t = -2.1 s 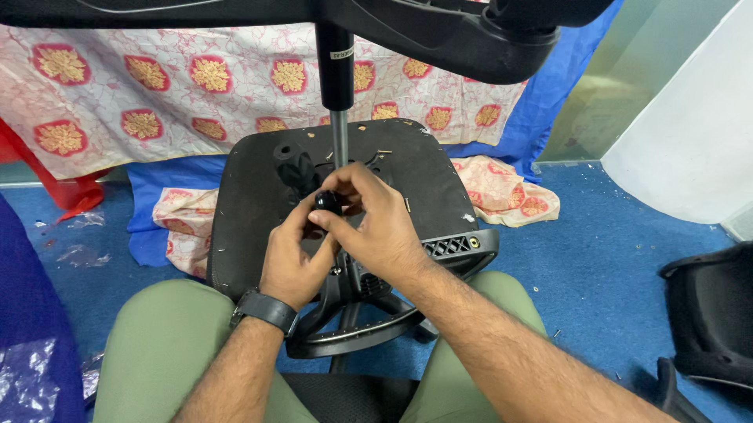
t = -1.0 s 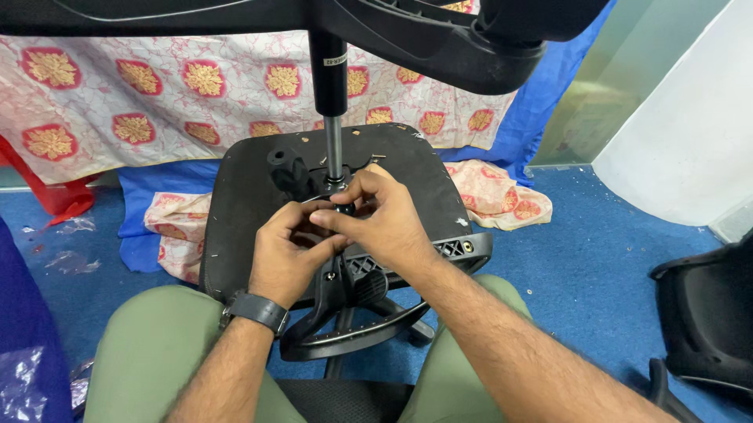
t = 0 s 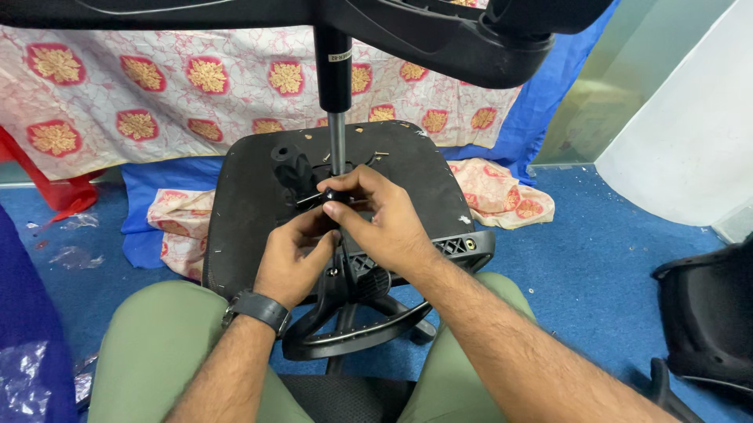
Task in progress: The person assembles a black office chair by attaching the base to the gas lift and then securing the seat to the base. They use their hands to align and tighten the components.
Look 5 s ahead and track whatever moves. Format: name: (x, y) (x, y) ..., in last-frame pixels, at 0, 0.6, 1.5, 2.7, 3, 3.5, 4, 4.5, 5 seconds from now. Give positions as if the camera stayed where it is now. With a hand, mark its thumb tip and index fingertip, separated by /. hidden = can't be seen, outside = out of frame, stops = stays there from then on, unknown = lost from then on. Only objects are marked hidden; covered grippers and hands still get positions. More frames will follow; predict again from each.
left hand: (339, 234)/(337, 212) (343, 235)/(339, 207) (341, 239)/(326, 214) (343, 236)/(327, 215) (347, 238)/(334, 201) (352, 242)/(335, 214) (347, 240)/(335, 210) (351, 239)/(343, 210) (352, 243)/(337, 202)
right hand: (325, 208)/(329, 187) (335, 203)/(346, 182) (316, 222)/(339, 200) (324, 220)/(336, 194) (326, 216)/(332, 191) (325, 222)/(341, 203) (328, 219)/(348, 197) (337, 215)/(339, 191) (321, 213)/(343, 187)

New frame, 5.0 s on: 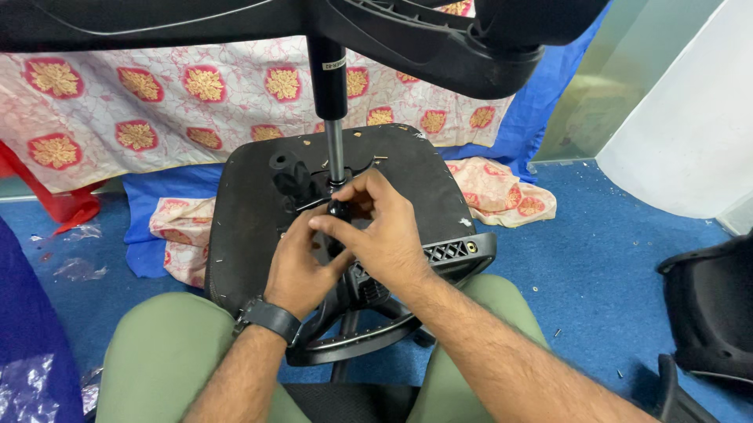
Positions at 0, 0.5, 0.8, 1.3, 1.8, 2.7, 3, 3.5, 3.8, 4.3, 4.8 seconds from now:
black-handled screwdriver: (337, 219) (338, 219) (342, 211) (333, 220) (340, 211) (328, 216) (332, 214) (314, 228) (324, 227) (324, 232) (347, 216)
left hand: (351, 250)/(335, 209) (352, 242)/(334, 217) (349, 238)/(339, 205) (342, 243)/(322, 222) (341, 236)/(332, 204) (341, 241)/(322, 224) (345, 246)/(338, 215) (344, 260)/(333, 228) (340, 283)/(340, 271) (343, 269)/(342, 260) (335, 260)/(322, 266)
right hand: (318, 221)/(340, 195) (321, 226)/(331, 205) (338, 210)/(342, 188) (314, 233)/(323, 206) (330, 220)/(337, 188) (315, 233)/(315, 198) (328, 224)/(322, 193) (312, 253)/(302, 207) (321, 246)/(315, 201) (322, 252)/(307, 210) (347, 219)/(358, 168)

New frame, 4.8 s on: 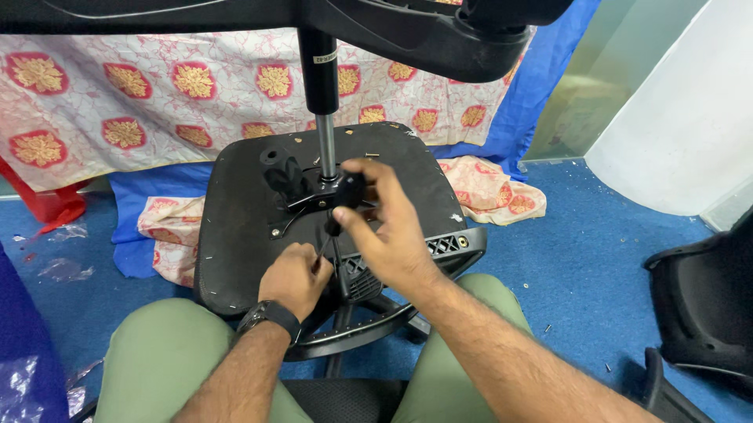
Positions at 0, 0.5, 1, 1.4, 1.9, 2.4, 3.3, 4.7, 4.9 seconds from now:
black-handled screwdriver: (338, 214) (420, 270) (396, 254) (424, 260) (478, 220) (444, 236) (374, 267) (373, 242) (372, 238)
black plastic loop armrest: (386, 293) (386, 293) (396, 290) (423, 286) (476, 284) (482, 271) stops
black office chair seat with gas lift and wheeled base: (329, 182) (329, 182) (329, 182) (342, 178) (341, 179) (343, 180) (339, 181) (335, 167) (335, 160)
left hand: (327, 259)/(314, 265) (317, 258)/(314, 244) (354, 263)/(332, 233) (386, 261)/(385, 258) (388, 274)/(383, 270) (397, 286)/(378, 256) (347, 269)/(338, 260) (328, 276)/(315, 234) (328, 267)/(319, 228)
right hand: (338, 216)/(348, 166) (402, 214)/(390, 201) (411, 282)/(386, 257) (445, 284)/(418, 259) (487, 251)/(459, 232) (457, 250)/(430, 216) (397, 285)/(383, 257) (392, 257)/(387, 240) (390, 254)/(385, 239)

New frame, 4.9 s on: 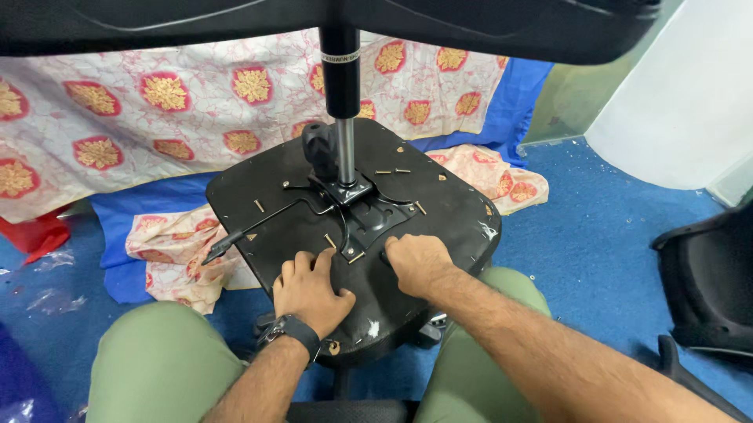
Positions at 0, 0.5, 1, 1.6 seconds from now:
black-handled screwdriver: (386, 256) (396, 232) (367, 208) (367, 211)
left hand: (343, 295)/(329, 251) (338, 285)/(337, 250) (359, 285)/(353, 258) (361, 283)/(356, 254)
right hand: (407, 273)/(400, 257) (365, 204)/(375, 212) (339, 213)/(345, 184) (342, 221)/(346, 181)

